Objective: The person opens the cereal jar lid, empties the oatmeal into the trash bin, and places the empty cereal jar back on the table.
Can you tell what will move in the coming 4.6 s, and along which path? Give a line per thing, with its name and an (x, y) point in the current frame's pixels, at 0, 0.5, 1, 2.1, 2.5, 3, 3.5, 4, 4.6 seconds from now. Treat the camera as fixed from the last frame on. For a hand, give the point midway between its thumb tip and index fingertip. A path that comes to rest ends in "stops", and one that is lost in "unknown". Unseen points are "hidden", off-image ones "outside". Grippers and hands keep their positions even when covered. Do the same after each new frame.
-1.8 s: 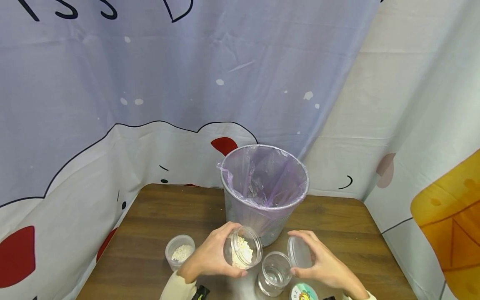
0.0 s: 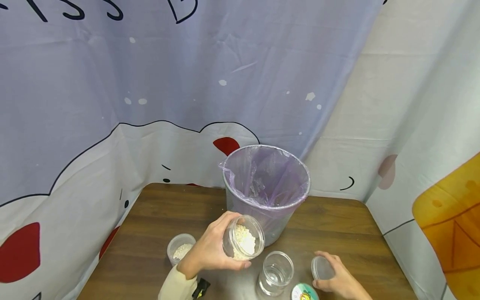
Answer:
clear plastic cereal jar: (243, 238) (242, 236) (240, 234) (241, 228) (239, 224) (241, 221) (241, 219) stops
translucent round jar lid: (323, 268) (323, 274) (324, 281) (324, 285) (324, 286) (325, 287) (326, 287) (330, 289) (330, 289)
left hand: (244, 238) (244, 237) (242, 235) (242, 230) (241, 224) (241, 221) (242, 220) stops
right hand: (310, 264) (313, 272) (316, 279) (316, 283) (317, 284) (316, 283) (318, 279) (318, 263) (317, 247)

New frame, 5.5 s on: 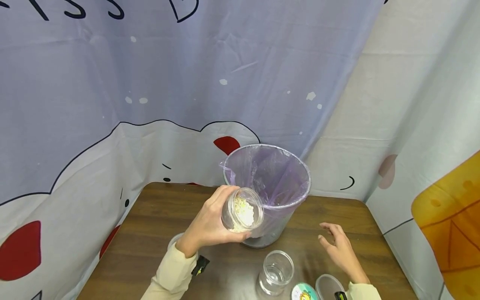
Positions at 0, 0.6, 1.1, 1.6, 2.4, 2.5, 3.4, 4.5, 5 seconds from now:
clear plastic cereal jar: (242, 210) (242, 205) (244, 201) (247, 195) (249, 187) (250, 186) (251, 175) stops
left hand: (243, 211) (243, 207) (245, 204) (249, 200) (251, 191) (251, 190) (252, 178) (253, 172) (253, 174)
right hand: (315, 229) (312, 221) (313, 213) (312, 200) (308, 173) (307, 171) (296, 163) (301, 172) (301, 172)

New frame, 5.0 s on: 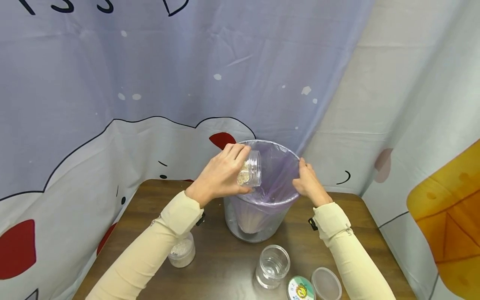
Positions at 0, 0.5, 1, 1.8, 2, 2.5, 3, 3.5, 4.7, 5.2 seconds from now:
clear plastic cereal jar: (247, 168) (247, 169) (248, 171) (251, 172) (251, 172) (253, 173) stops
left hand: (247, 170) (247, 170) (248, 170) (247, 168) (247, 168) (249, 166) (249, 165) (251, 167) (260, 170) (260, 173)

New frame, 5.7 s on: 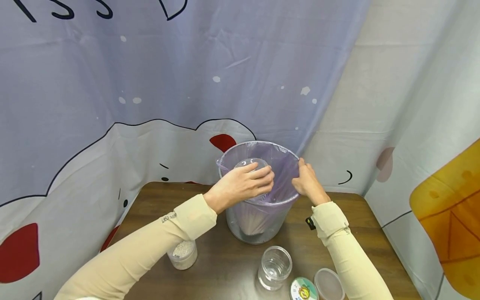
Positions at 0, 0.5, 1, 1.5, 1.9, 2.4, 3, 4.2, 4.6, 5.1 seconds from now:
left hand: (260, 179) (257, 179) (258, 175) (251, 174) (247, 169) (241, 169) (244, 165) (257, 171) (251, 172) (247, 173)

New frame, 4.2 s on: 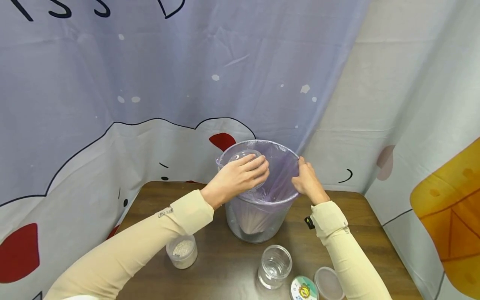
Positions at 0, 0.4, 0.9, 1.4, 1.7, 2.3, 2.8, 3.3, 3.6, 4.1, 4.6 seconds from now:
clear plastic cereal jar: (248, 170) (250, 170) (253, 171) (252, 171) (250, 167) (251, 166) (245, 169) (244, 173) (240, 176) (237, 183) (238, 201)
left hand: (256, 170) (251, 171) (247, 172) (247, 171) (250, 167) (251, 158) (238, 161) (239, 174) (238, 178) (238, 185) (239, 203)

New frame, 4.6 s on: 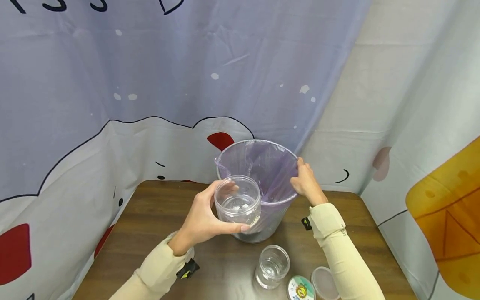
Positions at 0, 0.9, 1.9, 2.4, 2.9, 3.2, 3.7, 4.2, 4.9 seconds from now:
clear plastic cereal jar: (238, 202) (241, 222) (245, 236) (242, 244) (242, 249) (243, 256) (242, 265) (242, 269) (241, 272)
left hand: (239, 204) (242, 222) (245, 236) (244, 242) (243, 248) (243, 255) (242, 263) (241, 268) (240, 272)

